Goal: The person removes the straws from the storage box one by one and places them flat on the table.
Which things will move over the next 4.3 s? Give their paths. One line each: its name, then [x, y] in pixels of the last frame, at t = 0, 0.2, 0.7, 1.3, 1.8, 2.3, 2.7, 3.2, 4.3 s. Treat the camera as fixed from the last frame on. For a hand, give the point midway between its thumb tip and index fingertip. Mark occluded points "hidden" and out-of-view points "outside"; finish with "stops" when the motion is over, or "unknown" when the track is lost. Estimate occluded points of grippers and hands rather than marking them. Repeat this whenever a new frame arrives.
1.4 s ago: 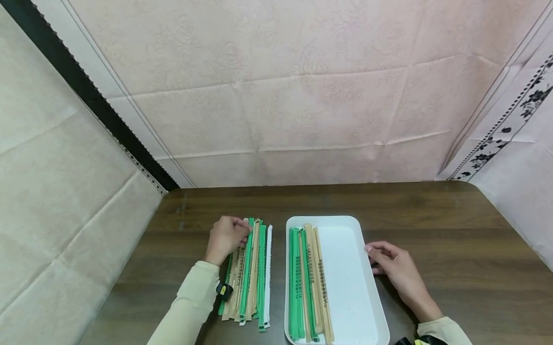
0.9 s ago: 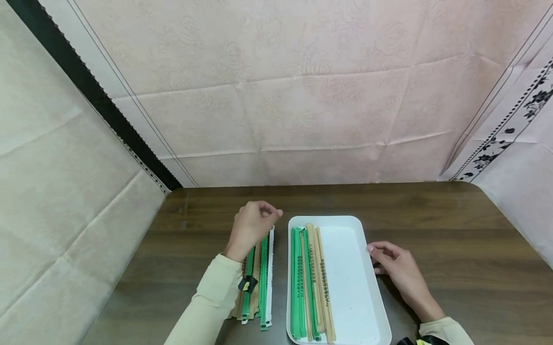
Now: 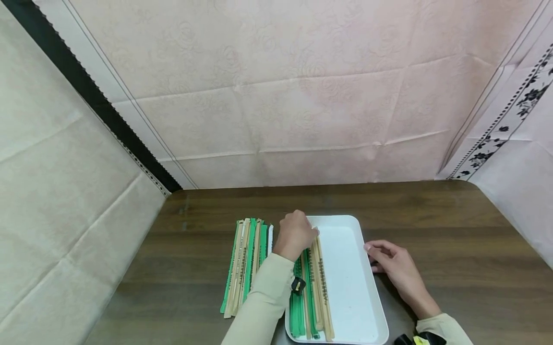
brown paper-wrapped straw: [314, 277] [314, 277] [313, 276] [308, 267] [274, 263] [247, 265] [242, 268] stops
left hand: [310, 234] [304, 236] [303, 238] [304, 225] [273, 222] [248, 226] [245, 229] [256, 219] [317, 235]

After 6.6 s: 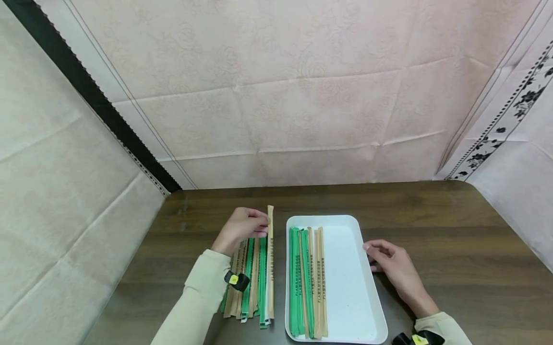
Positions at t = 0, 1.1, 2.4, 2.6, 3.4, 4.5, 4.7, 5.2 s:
brown paper-wrapped straw: [270, 262] [254, 269] [255, 269] [255, 269] hidden hidden hidden hidden
brown paper-wrapped straw: [318, 282] [318, 282] [318, 282] [319, 282] [312, 281] [265, 268] stops
left hand: [267, 221] [253, 227] [315, 244] [313, 244] [313, 233] [264, 227] stops

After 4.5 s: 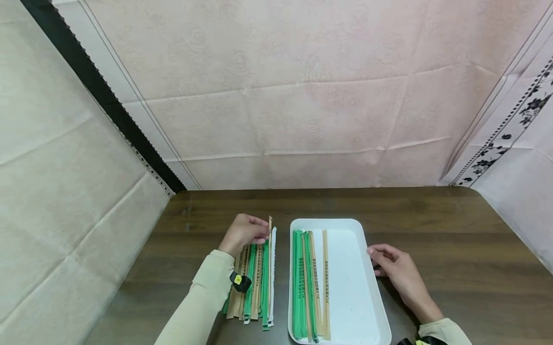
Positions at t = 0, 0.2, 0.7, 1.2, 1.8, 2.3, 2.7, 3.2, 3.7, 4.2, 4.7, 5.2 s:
brown paper-wrapped straw: [327, 285] [327, 285] [327, 285] [327, 285] [327, 285] [326, 284] [326, 284] [314, 275] [285, 269] [269, 271] stops
left hand: [268, 229] [267, 232] [267, 230] [291, 220] [322, 239] [323, 248] [322, 248] [315, 232] [283, 226] [267, 232] [268, 234] [284, 223]

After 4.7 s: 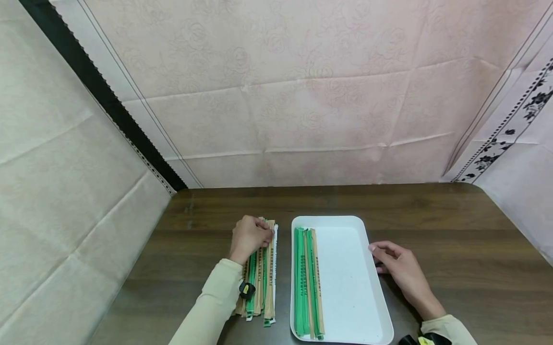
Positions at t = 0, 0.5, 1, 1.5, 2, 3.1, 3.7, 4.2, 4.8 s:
brown paper-wrapped straw: [317, 281] [317, 281] [317, 281] [317, 281] [317, 281] [321, 281] [323, 280] [311, 268] [259, 257]
left hand: [269, 232] [286, 221] [313, 229] [313, 233] [306, 238] [325, 238] [320, 238] [311, 223] [259, 216]

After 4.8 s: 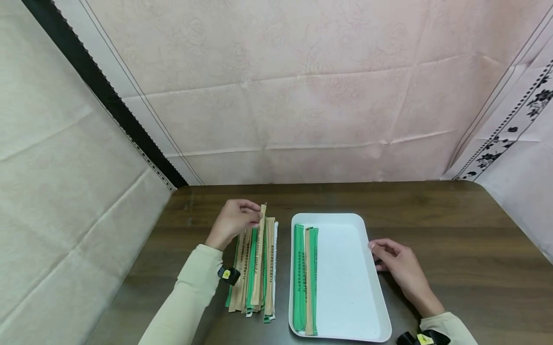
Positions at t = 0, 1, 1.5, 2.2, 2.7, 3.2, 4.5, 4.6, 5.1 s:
brown paper-wrapped straw: [259, 255] [244, 263] [244, 263] [244, 263] [244, 263] [244, 263] hidden hidden hidden
green paper-wrapped straw: [314, 281] [314, 281] [314, 281] [314, 281] [314, 280] [319, 278] [249, 258] [250, 259] [252, 262]
left hand: [259, 213] [245, 216] [284, 209] [310, 233] [312, 235] [312, 234] [250, 214] stops

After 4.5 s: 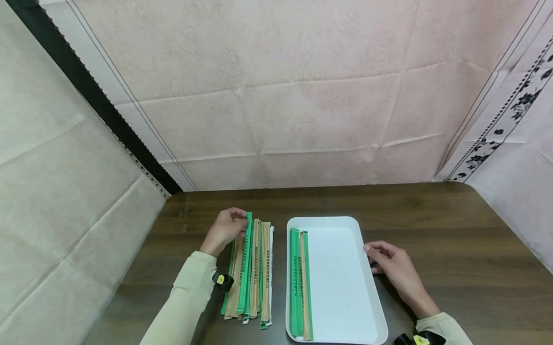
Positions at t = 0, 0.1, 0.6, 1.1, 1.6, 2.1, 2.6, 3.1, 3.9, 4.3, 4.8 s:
brown paper-wrapped straw: [304, 286] [304, 286] [304, 286] [304, 286] [304, 286] [304, 286] [305, 285] [303, 281] [279, 269] [246, 267] [226, 268]
left hand: [246, 218] [244, 220] [245, 220] [265, 213] [295, 226] [304, 238] [301, 236] [300, 238] [278, 220] [247, 223] [231, 229]

